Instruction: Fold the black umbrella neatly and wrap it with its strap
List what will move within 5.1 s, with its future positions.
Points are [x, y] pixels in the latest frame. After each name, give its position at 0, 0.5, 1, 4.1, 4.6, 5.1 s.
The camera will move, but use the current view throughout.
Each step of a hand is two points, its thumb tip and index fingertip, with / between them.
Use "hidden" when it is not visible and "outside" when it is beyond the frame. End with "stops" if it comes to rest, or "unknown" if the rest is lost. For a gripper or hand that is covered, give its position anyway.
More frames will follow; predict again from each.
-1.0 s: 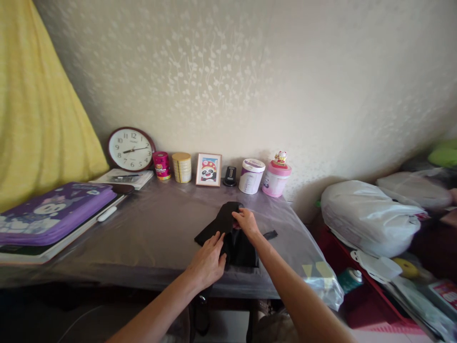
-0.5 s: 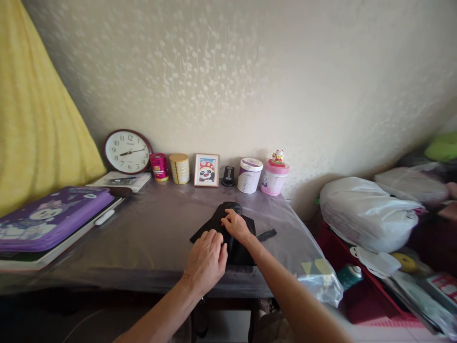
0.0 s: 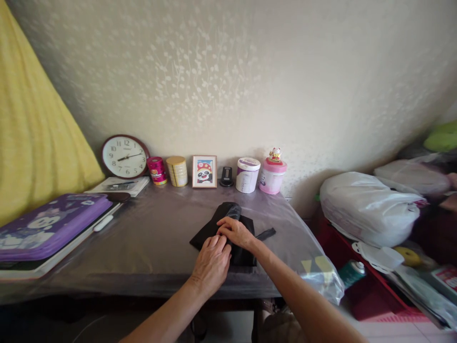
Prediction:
black folding umbrella: [226, 234] [226, 234] [224, 237] [242, 227] [237, 237] [239, 240]
left hand: [228, 253]/[229, 255] [224, 252]/[228, 248] [216, 236]/[215, 237] [220, 254]/[215, 255] [222, 264]/[220, 256] [227, 265]/[220, 250]
right hand: [222, 229]/[216, 226] [237, 216]/[229, 211] [235, 222]/[227, 218] unknown

